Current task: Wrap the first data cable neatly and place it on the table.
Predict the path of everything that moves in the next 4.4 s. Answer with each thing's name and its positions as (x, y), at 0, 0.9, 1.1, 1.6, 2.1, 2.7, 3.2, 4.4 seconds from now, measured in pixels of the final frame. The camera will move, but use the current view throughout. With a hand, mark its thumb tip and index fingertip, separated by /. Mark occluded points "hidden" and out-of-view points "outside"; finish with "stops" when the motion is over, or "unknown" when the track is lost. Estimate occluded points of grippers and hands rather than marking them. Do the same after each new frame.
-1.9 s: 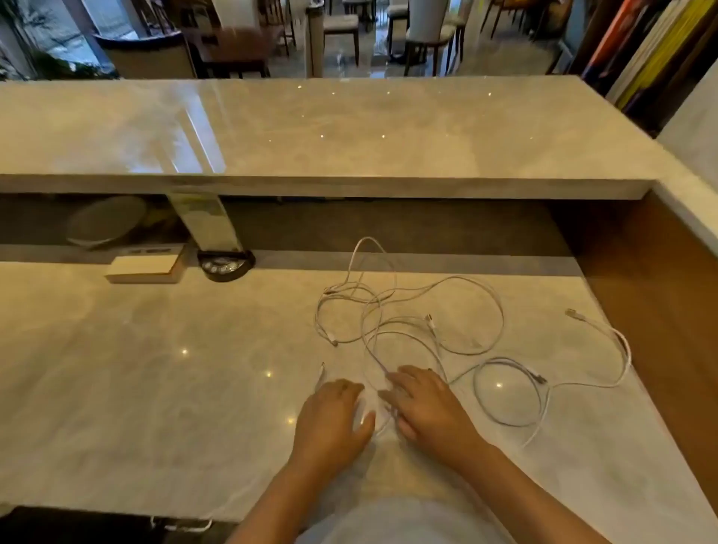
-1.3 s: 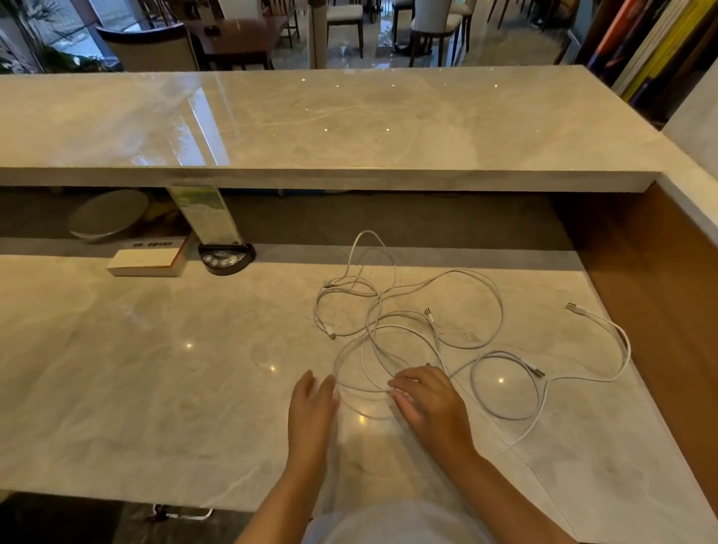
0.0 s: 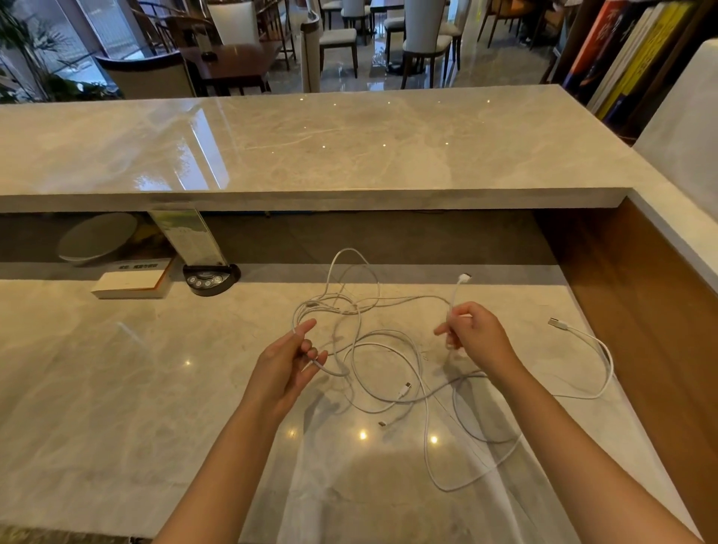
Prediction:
white data cable: (387, 393) (379, 345) (369, 350) (350, 325) (423, 350) (406, 332) (421, 338) (415, 317)
left hand: (309, 333)/(321, 322) (365, 284)/(385, 287) (357, 267)/(379, 265) (338, 301)/(356, 300) (420, 326)/(438, 345) (396, 302)/(416, 312) (404, 326)/(418, 322) (401, 287)/(426, 312)
right hand: (451, 315)/(445, 320) (488, 267)/(482, 258) (462, 284)/(455, 270) (520, 277)/(516, 276) (412, 290)/(418, 294) (436, 307)/(422, 257) (434, 305)/(425, 316) (480, 272)/(480, 269)

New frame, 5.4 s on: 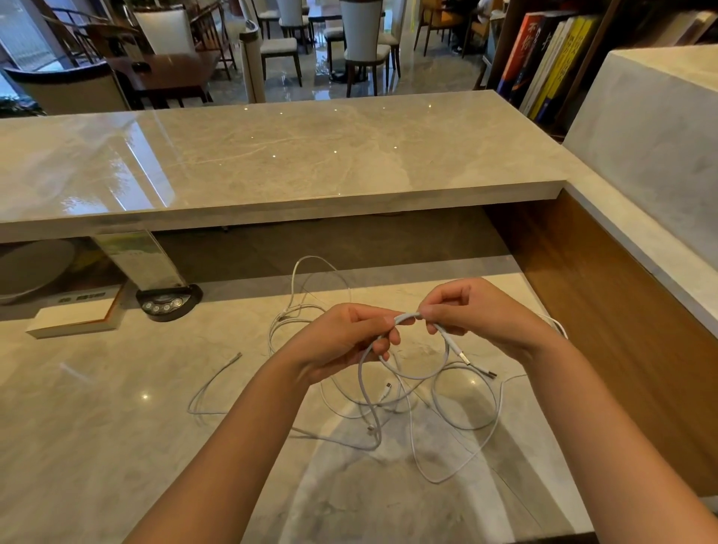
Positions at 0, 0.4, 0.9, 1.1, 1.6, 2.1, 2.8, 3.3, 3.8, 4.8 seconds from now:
white data cable: (398, 353) (395, 346) (354, 323) (357, 326) (361, 326) (352, 328) (347, 341) (385, 343) (351, 305) (358, 320)
left hand: (392, 322)/(414, 324) (386, 316)/(398, 328) (330, 284)/(344, 287) (316, 284)/(330, 288) (319, 295)/(335, 308) (331, 306)/(349, 308) (331, 320)/(339, 323) (362, 346)/(384, 336) (321, 302)/(336, 296) (331, 314)/(348, 311)
right hand: (416, 308)/(412, 319) (417, 290)/(412, 299) (391, 375)/(376, 374) (423, 366)/(417, 370) (435, 298)/(436, 311) (384, 292)/(358, 269) (384, 305)/(379, 284) (405, 317)/(384, 310) (379, 340)/(351, 352) (418, 288)/(417, 298)

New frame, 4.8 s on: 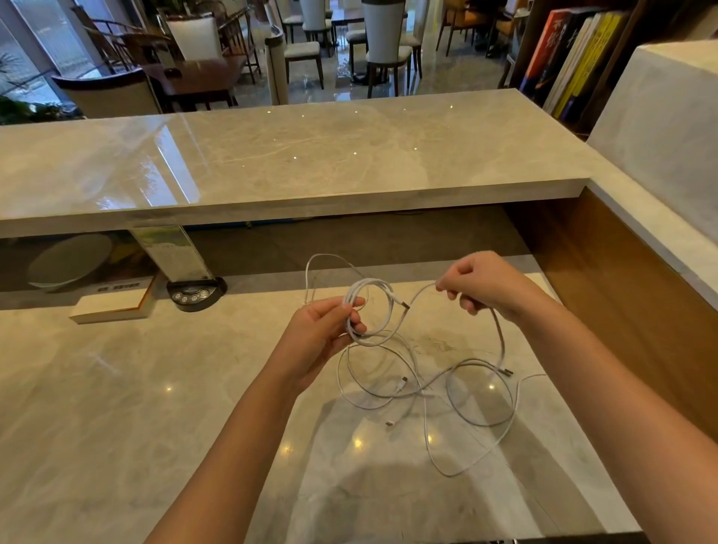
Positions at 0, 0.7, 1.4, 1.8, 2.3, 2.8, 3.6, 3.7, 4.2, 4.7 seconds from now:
white data cable: (376, 312) (360, 304) (357, 302) (392, 317) (409, 322) (409, 322) (412, 346) (410, 351) (413, 346) (418, 344)
left hand: (350, 304)/(366, 302) (355, 309)/(375, 304) (338, 304)/(343, 296) (362, 317)/(371, 316) (376, 317)/(384, 318) (377, 318)/(385, 316) (388, 324)/(403, 332) (389, 329)/(405, 336) (388, 320)/(398, 305) (381, 329)/(399, 329)
right hand: (435, 282)/(434, 291) (359, 321)/(353, 277) (417, 339)/(412, 349) (432, 332)/(424, 323) (414, 337)/(433, 295) (467, 300)/(454, 294) (440, 326)/(419, 331) (434, 318)/(409, 327) (408, 315)/(407, 318) (420, 310)/(427, 324)

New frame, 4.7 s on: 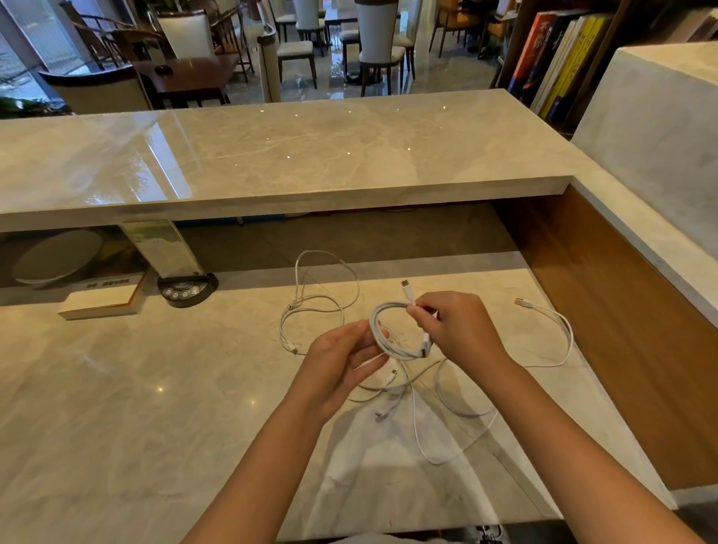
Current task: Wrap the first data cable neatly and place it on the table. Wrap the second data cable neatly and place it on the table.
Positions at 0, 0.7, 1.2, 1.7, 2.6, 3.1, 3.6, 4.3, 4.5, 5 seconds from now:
white data cable: (401, 330) (333, 382) (260, 448) (264, 446) (304, 428) stops
white data cable: (449, 387) (449, 387) (449, 387) (449, 387) (464, 380) (455, 355) (434, 311) (393, 315) (390, 305) (429, 338)
left hand: (369, 320)/(386, 320) (314, 376)/(320, 361) (258, 440)/(259, 419) (261, 443)/(259, 419) (451, 391)/(451, 360) (435, 344)/(442, 328) (421, 314)/(437, 318) (367, 331)/(379, 330) (377, 306)/(392, 294) (415, 334)/(432, 338)
right hand: (408, 302)/(414, 316) (358, 371)/(356, 362) (300, 423)/(301, 420) (303, 438)/(306, 429) (498, 373)/(496, 353) (476, 342)/(471, 338) (462, 242)/(464, 241) (498, 284)/(494, 288) (455, 333)/(443, 334) (421, 302)/(425, 311)

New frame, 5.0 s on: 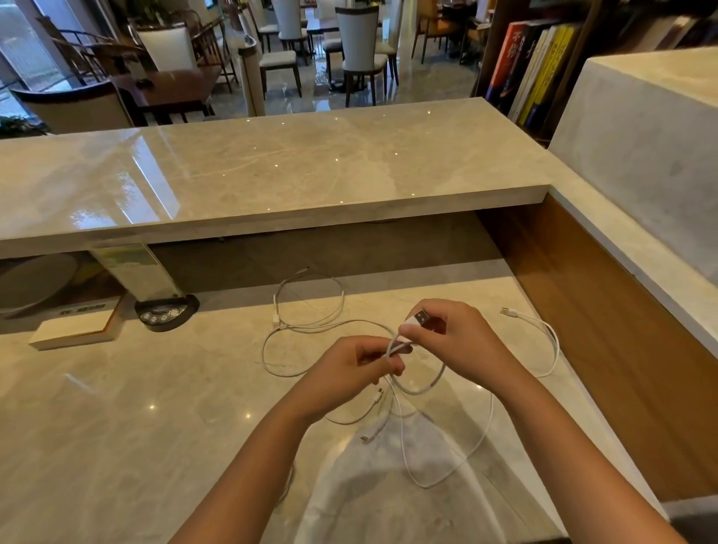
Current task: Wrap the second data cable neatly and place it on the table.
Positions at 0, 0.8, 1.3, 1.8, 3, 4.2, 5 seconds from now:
white data cable: (409, 361) (382, 352) (387, 357) (398, 354) (332, 306) (335, 342) (328, 326)
left hand: (395, 356)/(412, 361) (367, 321)/(381, 313) (366, 329)/(381, 324) (379, 330)/(397, 332) (299, 278)/(314, 275) (328, 322)/(346, 318) (302, 315)/(316, 302)
right hand: (400, 324)/(404, 332) (396, 347)/(395, 341) (397, 341)/(397, 326) (417, 318)/(417, 311) (416, 361)/(407, 370) (346, 322)/(328, 312) (376, 349)/(369, 347)

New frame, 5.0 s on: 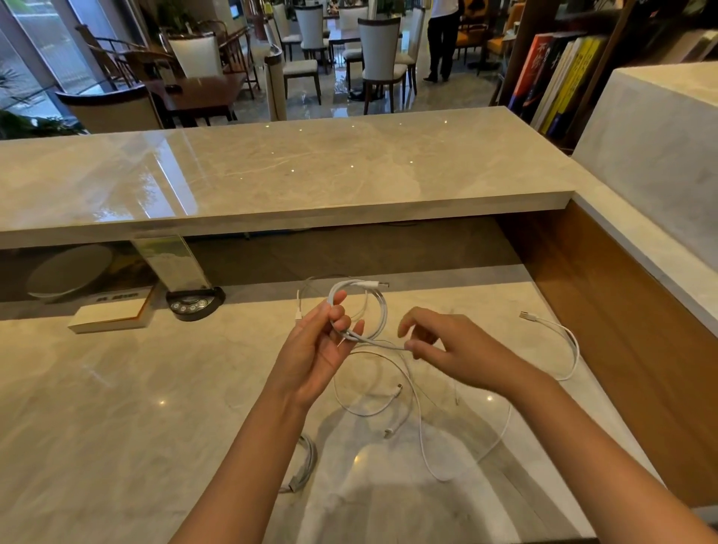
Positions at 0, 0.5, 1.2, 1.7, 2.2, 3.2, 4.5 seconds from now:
white data cable: (359, 314) (353, 327) (360, 340) (351, 312) (337, 307) (374, 330) (392, 350)
left hand: (333, 304)/(348, 292) (331, 313)/(340, 305) (352, 332)/(365, 328) (338, 315)/(358, 301) (316, 306)/(323, 296) (349, 317)/(354, 320) (370, 325)/(380, 332)
right hand: (403, 339)/(396, 337) (425, 323)/(446, 328) (373, 291)/(354, 306) (346, 330)/(344, 327) (404, 359)/(398, 362) (380, 334)/(384, 313) (400, 314)/(387, 324)

